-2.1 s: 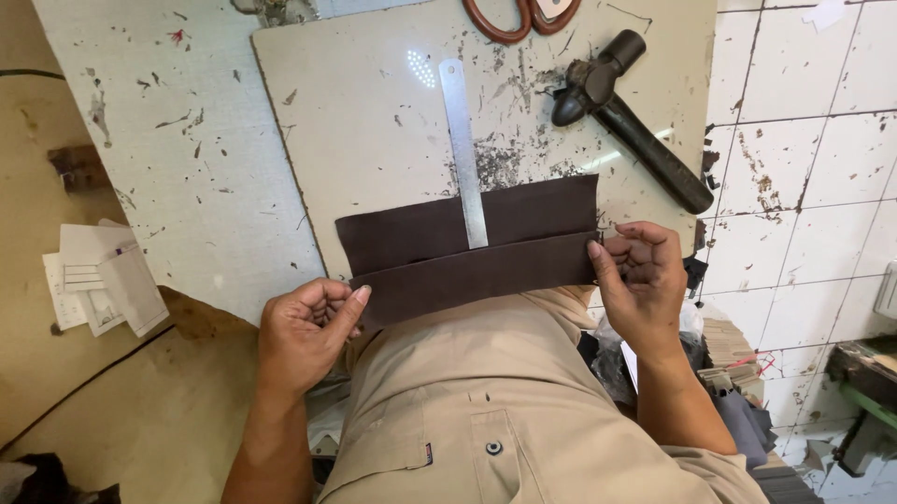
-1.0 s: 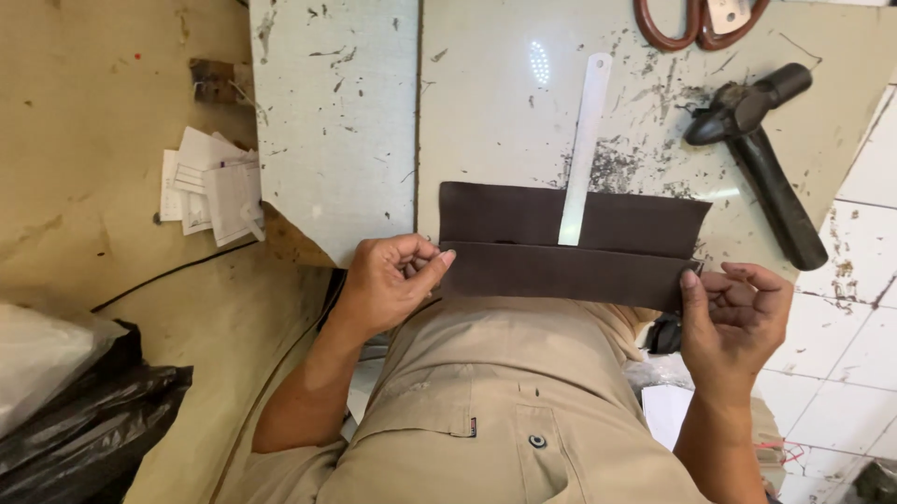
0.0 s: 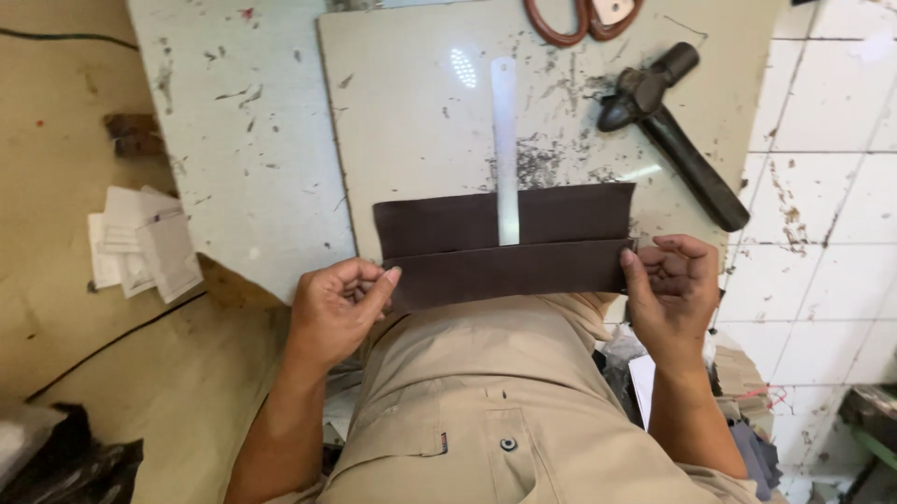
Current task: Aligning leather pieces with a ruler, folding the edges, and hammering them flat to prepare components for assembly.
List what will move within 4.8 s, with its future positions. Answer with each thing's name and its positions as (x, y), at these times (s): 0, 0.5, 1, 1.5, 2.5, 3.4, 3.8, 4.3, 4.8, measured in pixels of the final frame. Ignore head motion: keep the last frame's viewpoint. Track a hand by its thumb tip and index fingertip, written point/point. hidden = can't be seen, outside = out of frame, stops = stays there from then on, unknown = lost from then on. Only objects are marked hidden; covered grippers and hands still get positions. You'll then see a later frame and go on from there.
left hand: (394, 275)/(390, 291) (391, 275)/(390, 283) (391, 277)/(389, 283) (391, 279)/(389, 283) (398, 273)/(387, 296) (390, 272)/(389, 284) (390, 271)/(389, 285) (514, 302)/(522, 285) (534, 308)/(532, 268)
right hand: (632, 254)/(664, 245) (630, 255)/(661, 240) (630, 252)/(661, 235) (626, 250)/(656, 232) (627, 250)/(657, 238) (616, 269)/(628, 244) (619, 271)/(622, 246) (605, 284)/(614, 260) (546, 281)/(541, 255)

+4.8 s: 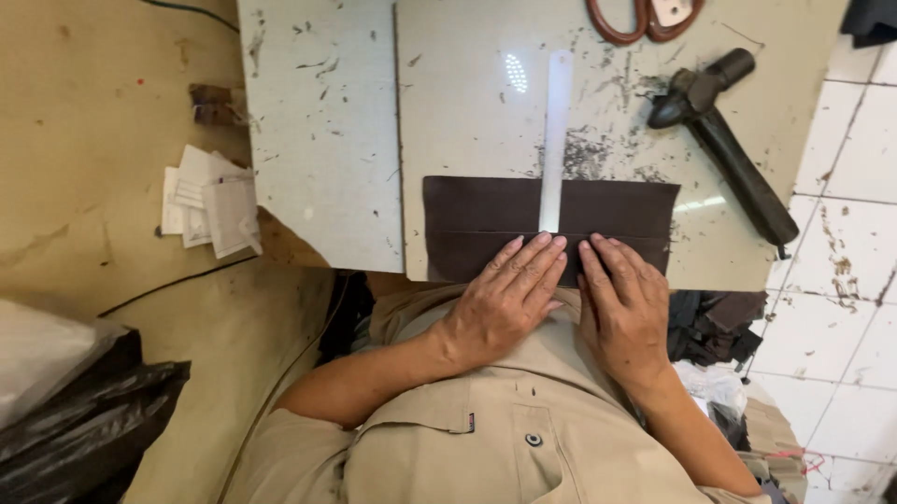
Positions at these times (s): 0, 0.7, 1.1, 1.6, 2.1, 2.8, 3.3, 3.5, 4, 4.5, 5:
narrow dark brown leather strip: (547, 259) (548, 259) (549, 342) (611, 365) (552, 336) (548, 265) stops
left hand: (566, 298)/(568, 257) (560, 218)/(561, 189) (560, 219)/(558, 184) (571, 225)/(563, 196) (497, 344)/(481, 333) (436, 251)/(415, 276) (439, 248)/(420, 271) stops
right hand: (581, 273)/(580, 246) (561, 258)/(572, 230) (577, 353)/(582, 354) (654, 396)/(653, 386) (626, 345)/(629, 331) (666, 261)/(697, 250) (675, 264)/(714, 255) (676, 262)/(713, 254) (670, 260)/(706, 252) (668, 256)/(703, 248) (666, 256)/(701, 246)

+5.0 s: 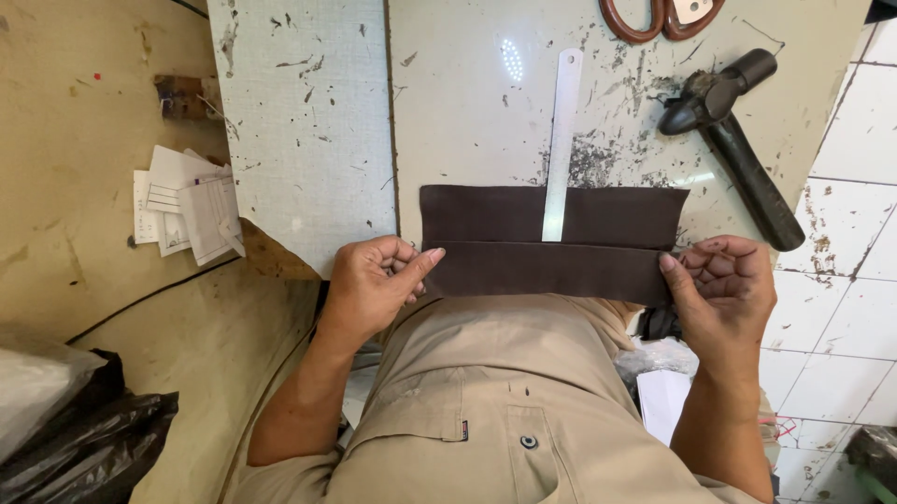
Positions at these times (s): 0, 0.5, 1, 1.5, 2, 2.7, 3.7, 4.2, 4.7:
left hand: (439, 255)/(422, 278) (437, 255)/(422, 279) (435, 252)/(423, 267) (436, 251)/(423, 269) (536, 287)/(543, 259) (551, 290)/(550, 250) (548, 288)/(551, 252) (551, 300)/(553, 254) (472, 299)/(450, 238)
right hand: (669, 260)/(706, 251) (667, 260)/(704, 251) (670, 261)/(705, 248) (669, 259)/(705, 244) (669, 258)/(704, 245) (671, 258)/(702, 247) (665, 252)/(683, 243) (555, 285)/(568, 240) (652, 267)/(682, 218)

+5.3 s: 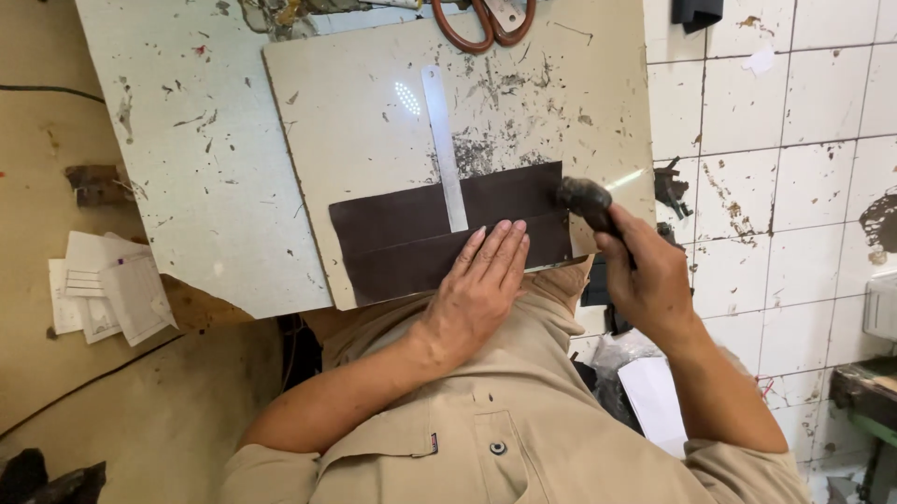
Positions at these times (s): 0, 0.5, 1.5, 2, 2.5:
black ball-peen hammer: (605, 221) (595, 240) (561, 241) (539, 246) (526, 247)
left hand: (526, 290)/(528, 241) (528, 278)/(530, 239) (509, 299)/(506, 258) (498, 300)/(493, 260) (485, 300)/(478, 261)
right hand: (605, 234)/(608, 207) (601, 257)/(600, 225) (570, 254)/(563, 219) (552, 262)/(541, 223) (536, 265)/(521, 228)

